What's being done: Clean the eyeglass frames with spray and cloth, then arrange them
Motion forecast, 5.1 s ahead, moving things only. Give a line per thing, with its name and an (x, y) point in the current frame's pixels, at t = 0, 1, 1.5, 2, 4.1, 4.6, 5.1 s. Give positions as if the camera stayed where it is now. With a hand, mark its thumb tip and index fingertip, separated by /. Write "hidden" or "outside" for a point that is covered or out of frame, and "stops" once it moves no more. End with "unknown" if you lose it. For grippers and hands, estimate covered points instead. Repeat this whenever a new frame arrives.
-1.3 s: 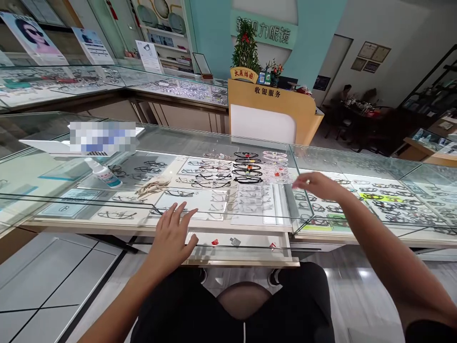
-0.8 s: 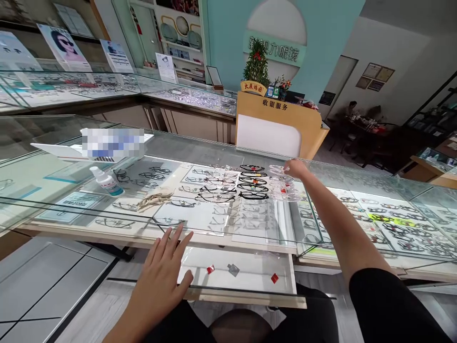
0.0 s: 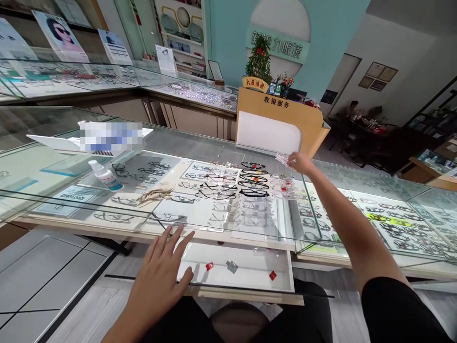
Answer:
glass display case panel: (223, 258) (217, 275) stops
clear pink eyeglass frames: (284, 160) (278, 206) hidden hidden hidden hidden (278, 203)
left hand: (189, 267)/(195, 235) (187, 282)/(193, 253) (186, 282)/(194, 251) (187, 282)/(195, 252) (186, 285)/(193, 257) stops
right hand: (289, 164)/(288, 164) (265, 218)/(266, 214) unknown

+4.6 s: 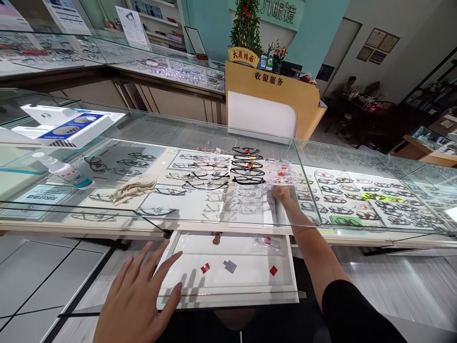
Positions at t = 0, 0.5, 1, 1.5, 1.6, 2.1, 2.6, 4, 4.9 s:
clear eyeglass frames: (280, 169) (280, 169) (280, 169) (279, 164) (279, 164) (284, 191) (276, 205) (276, 199) (276, 199)

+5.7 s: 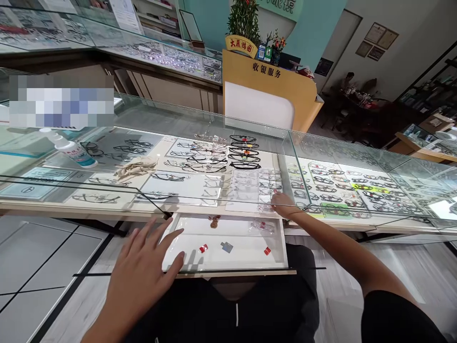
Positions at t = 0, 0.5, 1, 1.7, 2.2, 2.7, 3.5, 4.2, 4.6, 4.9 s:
bunch of black eyeglass frames: (245, 163) (245, 163) (245, 163) (240, 162) (236, 235) (240, 202) stops
right hand: (272, 207)/(273, 208) (273, 205)/(272, 203) (266, 228)/(265, 225) (245, 166)/(246, 164) (247, 237)/(247, 235) (242, 205)/(244, 205) (226, 238)/(227, 234) (244, 151)/(246, 152) (248, 151)/(249, 153) (250, 150)/(251, 154)

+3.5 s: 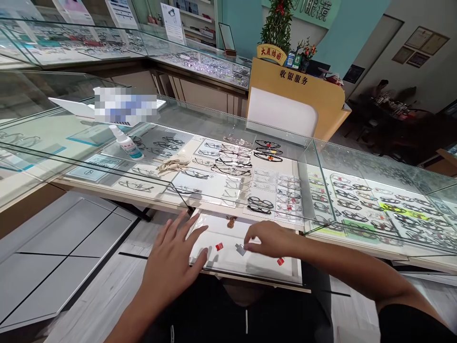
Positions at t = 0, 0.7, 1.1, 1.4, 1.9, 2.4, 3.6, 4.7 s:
bunch of black eyeglass frames with tags: (268, 155) (268, 155) (270, 156) (271, 156) (258, 234) (258, 193) (261, 179) (261, 180)
right hand: (246, 241)/(247, 238) (268, 156)/(270, 157) (272, 157)/(273, 159) (274, 156)/(275, 160) (266, 232)/(268, 235) (262, 193)/(261, 195) (263, 185)/(263, 185) (267, 178)/(265, 176)

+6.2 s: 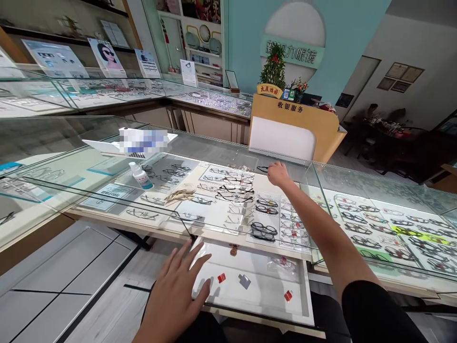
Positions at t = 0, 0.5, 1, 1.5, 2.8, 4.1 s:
black eyeglass frame with red tag: (267, 170) (257, 274) (265, 202) (265, 196) stops
right hand: (269, 173)/(268, 177) (270, 278)/(255, 280) (258, 215)/(262, 203) (262, 200)/(264, 197) (267, 219)/(267, 220) (238, 201)/(239, 205)

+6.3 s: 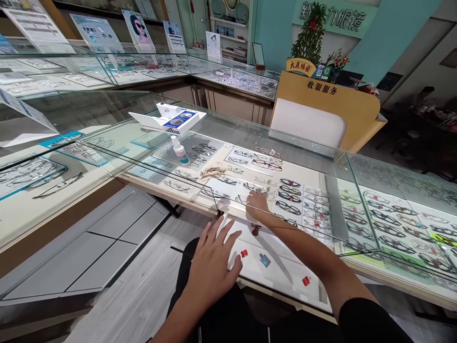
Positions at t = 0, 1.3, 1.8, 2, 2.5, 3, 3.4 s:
glass display case panel: (267, 256) (265, 261) (264, 261) (264, 261) (259, 247) (256, 238) (256, 238)
thin metal eyeglass frames: (267, 163) (261, 164) (255, 250) (257, 207) (256, 176) stops
right hand: (248, 206)/(247, 205) (264, 170)/(266, 173) (263, 254)/(265, 256) (259, 211)/(261, 212) (257, 176)/(257, 179) stops

